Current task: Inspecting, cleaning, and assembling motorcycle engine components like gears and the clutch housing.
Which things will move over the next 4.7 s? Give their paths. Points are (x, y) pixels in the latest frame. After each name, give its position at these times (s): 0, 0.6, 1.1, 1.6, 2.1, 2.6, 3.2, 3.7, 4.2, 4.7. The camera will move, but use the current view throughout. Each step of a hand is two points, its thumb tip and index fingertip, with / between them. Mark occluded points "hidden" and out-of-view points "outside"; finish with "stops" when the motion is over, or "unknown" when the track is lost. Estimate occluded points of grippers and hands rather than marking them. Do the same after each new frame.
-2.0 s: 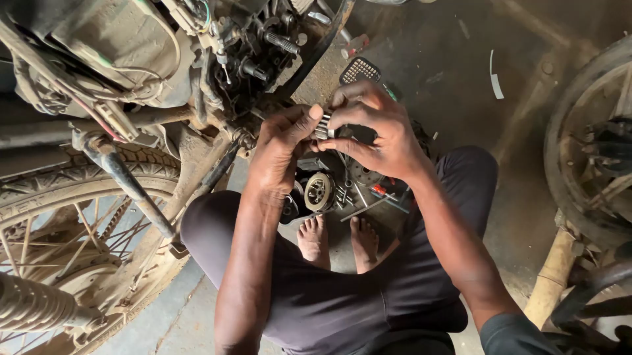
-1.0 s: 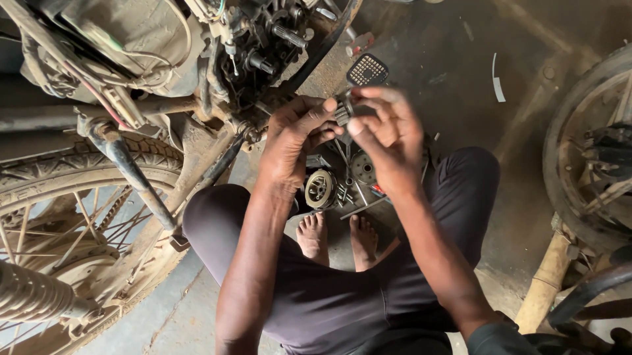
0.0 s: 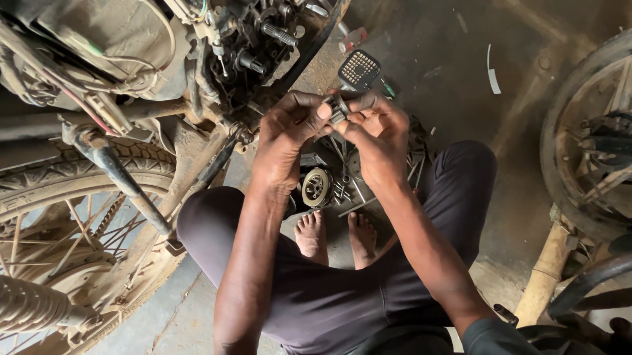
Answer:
left hand: (326, 111)/(323, 106) (323, 110)/(317, 105) (330, 115)/(319, 106) (333, 115)/(323, 105) (327, 108)/(321, 104) (332, 115)/(318, 102) (339, 126)/(323, 111) (336, 120)/(329, 109) (334, 120)/(326, 108) (348, 131)/(329, 97)
right hand: (344, 126)/(351, 112) (345, 123)/(345, 100) (340, 118)/(341, 103) (372, 103)/(363, 87) (370, 120)/(365, 118) (345, 120)/(355, 105) (351, 123)/(362, 122) (379, 114)/(378, 112) (382, 121)/(370, 110) (354, 129)/(364, 109)

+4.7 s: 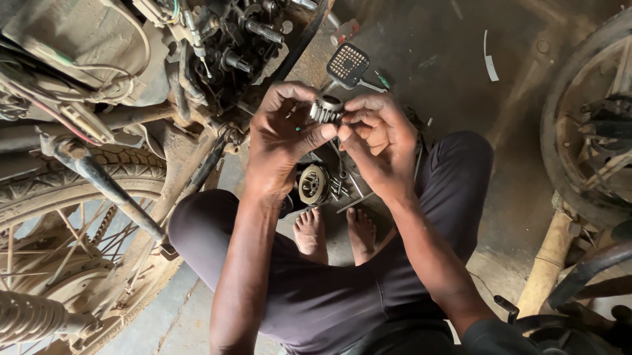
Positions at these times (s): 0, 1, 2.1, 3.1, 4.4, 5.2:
small metal gear: (327, 110) (336, 107) (339, 110) (342, 113) (324, 107) (335, 118)
left hand: (334, 131)/(312, 97) (330, 125)/(325, 92) (335, 128)/(329, 99) (341, 130)/(334, 99) (326, 122)/(312, 96) (338, 131)/(325, 105)
right hand: (341, 129)/(350, 107) (346, 128)/(357, 110) (343, 125)/(359, 110) (365, 117)/(359, 110) (386, 131)/(392, 129) (348, 132)/(354, 106)

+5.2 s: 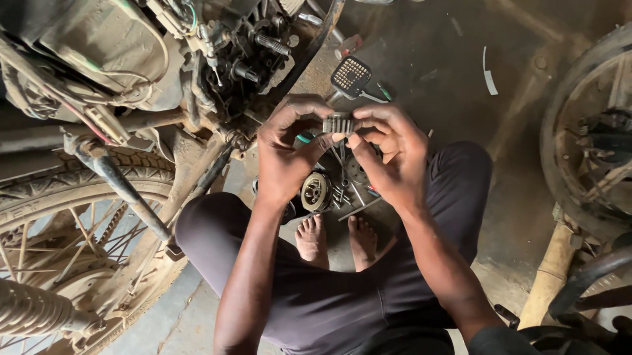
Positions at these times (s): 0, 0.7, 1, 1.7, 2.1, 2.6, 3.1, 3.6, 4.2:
small metal gear: (339, 124) (349, 138) (350, 138) (350, 141) (356, 146) (358, 145) (358, 138) (364, 132) (364, 139)
left hand: (342, 136)/(330, 111) (347, 149)/(346, 124) (338, 150)/(346, 126) (337, 159)/(354, 127) (345, 160)/(359, 127) (352, 156)/(362, 129) (346, 156)/(358, 124) (351, 160)/(361, 109) (350, 160)/(364, 121)
right hand: (351, 138)/(357, 113) (373, 138)/(372, 128) (362, 146)/(367, 128) (358, 150)/(367, 128) (374, 131)/(376, 129) (362, 155)/(368, 133) (372, 139)/(373, 132) (381, 137)/(379, 128) (378, 142)/(375, 135)

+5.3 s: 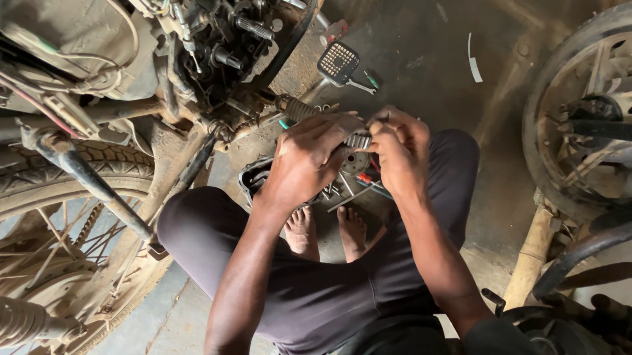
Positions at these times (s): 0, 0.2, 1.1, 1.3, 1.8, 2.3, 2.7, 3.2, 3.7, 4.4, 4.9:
small metal gear: (357, 140) (355, 138) (358, 141) (357, 139) (356, 142) (355, 143) (354, 145) (358, 148) (359, 144) (362, 147) (354, 125)
left hand: (341, 153)/(356, 121) (342, 151)/(355, 120) (340, 148)/(353, 128) (342, 152)/(352, 129) (341, 153)/(358, 128) (342, 155)/(355, 116) (350, 153)/(354, 117) (346, 154)/(357, 121) (343, 151)/(357, 119) (361, 159)/(354, 119) (354, 137)/(365, 79)
right hand: (379, 133)/(372, 129) (379, 143)/(368, 128) (378, 136)/(377, 136) (383, 142)/(368, 126) (359, 148)/(364, 138) (378, 140)/(371, 135) (359, 155)/(359, 137) (374, 143)/(366, 134) (363, 155)/(363, 141) (424, 114)/(383, 121) (417, 94)/(415, 97)

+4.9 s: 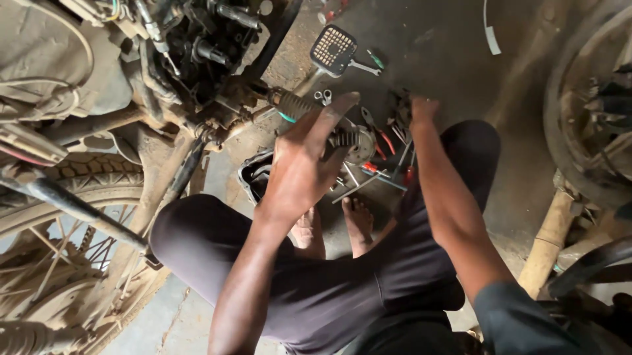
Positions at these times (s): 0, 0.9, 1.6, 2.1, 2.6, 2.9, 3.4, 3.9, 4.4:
small metal gear: (344, 139) (337, 139) hidden hidden hidden (341, 123) (341, 112) (344, 114) (347, 115)
grey cloth rag: (403, 106) (416, 82) (354, 148) (333, 123) (341, 147) (352, 147) (366, 129) (365, 136) (372, 138)
left hand: (346, 150)/(352, 91) (338, 150)/(341, 85) (338, 130)/(303, 98) (326, 134)/(308, 76) (327, 148)/(331, 81) (345, 142)/(340, 88) (343, 129)/(328, 76) (343, 129)/(348, 99) (328, 121)/(330, 88)
right hand: (421, 78)/(418, 82) (457, 52)/(447, 48) (384, 142)/(380, 137) (335, 146)/(347, 120) (337, 130)/(359, 135) (359, 119)/(358, 110) (361, 137)/(363, 128) (359, 141)/(367, 138) (385, 136)/(391, 112)

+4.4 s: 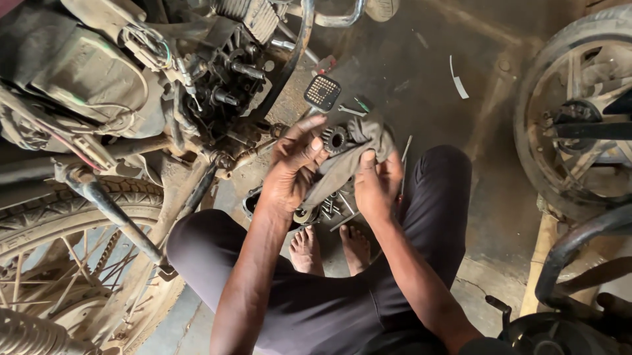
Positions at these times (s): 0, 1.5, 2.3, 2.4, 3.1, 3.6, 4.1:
small metal gear: (335, 139) hidden (374, 133) (371, 136) (356, 143) (369, 132) (358, 138)
grey cloth rag: (354, 153) (346, 154) (363, 155) (364, 156) (363, 157) (359, 156) (354, 168)
left hand: (319, 143)/(320, 118) (330, 145)/(331, 145) (340, 152)/(341, 139) (346, 161)/(343, 140) (339, 146)/(338, 139) (337, 148)/(340, 143) (343, 158)/(343, 132)
right hand: (367, 155)/(372, 136) (350, 161)/(353, 157) (390, 150)/(396, 130) (385, 153)/(389, 134) (369, 155)/(379, 137) (385, 142)/(387, 125) (364, 146)/(366, 140)

